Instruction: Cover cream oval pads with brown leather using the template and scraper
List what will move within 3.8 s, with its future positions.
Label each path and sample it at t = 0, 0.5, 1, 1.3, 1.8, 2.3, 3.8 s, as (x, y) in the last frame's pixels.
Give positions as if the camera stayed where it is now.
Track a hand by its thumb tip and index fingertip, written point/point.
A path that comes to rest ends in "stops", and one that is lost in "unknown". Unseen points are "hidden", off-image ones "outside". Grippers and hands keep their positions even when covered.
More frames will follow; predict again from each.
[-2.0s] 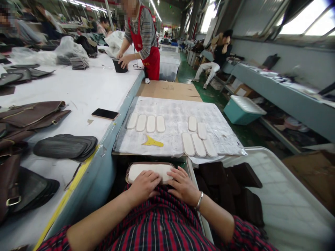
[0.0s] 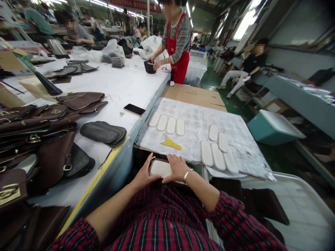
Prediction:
cream oval pad on brown leather backing: (167, 170) (170, 173) (172, 171) (178, 171) (175, 170) (176, 170) (170, 172)
yellow plastic scraper: (171, 143) (171, 143) (170, 142) (170, 144) (169, 145) (203, 165) (196, 182)
left hand: (159, 177)/(151, 154) (157, 175)/(149, 157) (161, 175)/(148, 156) (177, 188)/(177, 161) (181, 184)/(183, 163) (195, 164)/(191, 157) (185, 191)/(190, 169)
right hand: (163, 184)/(167, 156) (163, 171)/(165, 151) (172, 148)/(173, 146) (175, 147)/(176, 145) (173, 147)/(174, 147) (213, 178)/(204, 171) (196, 172)/(198, 177)

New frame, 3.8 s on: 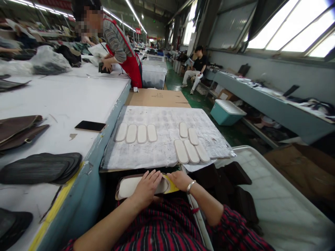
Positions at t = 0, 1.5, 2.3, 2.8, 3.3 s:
cream oval pad on brown leather backing: (142, 186) (145, 187) (147, 192) (145, 190) (141, 191)
yellow plastic scraper: (172, 185) (152, 175) (128, 176) (151, 175) (142, 227)
left hand: (161, 199)/(162, 174) (107, 183)/(122, 178) (113, 188)/(123, 184) (117, 181)/(128, 178) (110, 182)/(127, 177)
right hand: (169, 174)/(173, 179) (142, 167)/(151, 170) (113, 181)/(124, 178) (140, 172)/(148, 174) (140, 215)/(144, 216)

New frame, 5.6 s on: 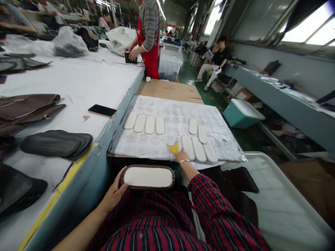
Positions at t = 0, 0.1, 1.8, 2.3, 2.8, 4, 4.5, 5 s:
cream oval pad on brown leather backing: (148, 177) (147, 174) (130, 183) (130, 183) (130, 183) hidden hidden hidden
brown leather oval piece with dark backing: (50, 143) (50, 143) (43, 144) (65, 148) (76, 124) (153, 178) stops
left hand: (127, 180)/(124, 167) (127, 179)/(125, 166) (75, 145)/(74, 140) (46, 137)/(44, 135) (54, 126)/(51, 119) (123, 169)/(119, 178) stops

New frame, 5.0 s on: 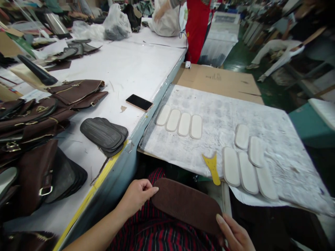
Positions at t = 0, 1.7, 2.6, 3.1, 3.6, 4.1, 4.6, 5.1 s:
left hand: (159, 187)/(151, 195) (163, 194)/(153, 189) (199, 221)/(204, 208) (202, 225)/(209, 213) (204, 228)/(217, 212) (203, 227)/(217, 213) (204, 240)/(219, 217) (158, 190)/(157, 184)
right hand: (217, 218)/(220, 233) (219, 217)/(225, 230) (221, 222)/(227, 241) (220, 221)/(224, 236) (219, 220)/(223, 235) (220, 221)/(220, 236) (218, 224)/(224, 237) (192, 228)/(200, 189)

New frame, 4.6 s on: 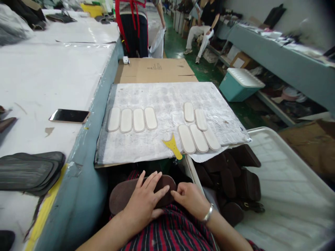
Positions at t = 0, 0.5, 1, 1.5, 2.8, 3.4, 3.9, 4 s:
brown leather oval piece with dark backing: (143, 193) (142, 192) (142, 194) (140, 194) (138, 197) (140, 196) stops
left hand: (163, 213)/(170, 187) (111, 198)/(113, 191) (116, 195)/(111, 198) (117, 194)/(114, 196) (117, 200)/(114, 208) (118, 202)/(115, 208) (113, 200)/(109, 212) (113, 200)/(108, 212)
right hand: (174, 193)/(181, 200) (153, 209)/(154, 174) (154, 208)/(154, 176) (154, 210)/(154, 176) (156, 213)/(155, 178) (157, 213)/(152, 178) stops

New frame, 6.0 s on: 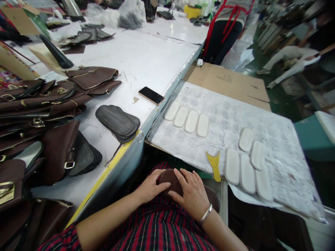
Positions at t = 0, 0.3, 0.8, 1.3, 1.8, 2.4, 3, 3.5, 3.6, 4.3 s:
cream oval pad on brown leather backing: hidden hidden hidden hidden hidden hidden hidden (203, 201) (202, 200) (196, 197)
brown leather oval piece with dark backing: (184, 190) (188, 191) (189, 189) (198, 194) (195, 198) (197, 196) (190, 191) (197, 189) (196, 193) (189, 185)
left hand: (169, 185)/(169, 171) (168, 174)/(171, 170) (168, 173)/(169, 167) (191, 207)/(198, 180) (190, 218)/(198, 185) (193, 205)/(200, 180) (219, 221)/(218, 202) (198, 186)/(193, 196) (184, 175)/(182, 186) (196, 190)/(194, 193)
right hand: (171, 191)/(175, 170) (176, 200)/(177, 178) (194, 210)/(194, 190) (209, 183)/(201, 187) (201, 199)/(200, 188) (225, 211)/(222, 199) (217, 204)/(221, 217) (216, 207)/(214, 200) (217, 207)/(214, 197) (210, 201)/(211, 202)

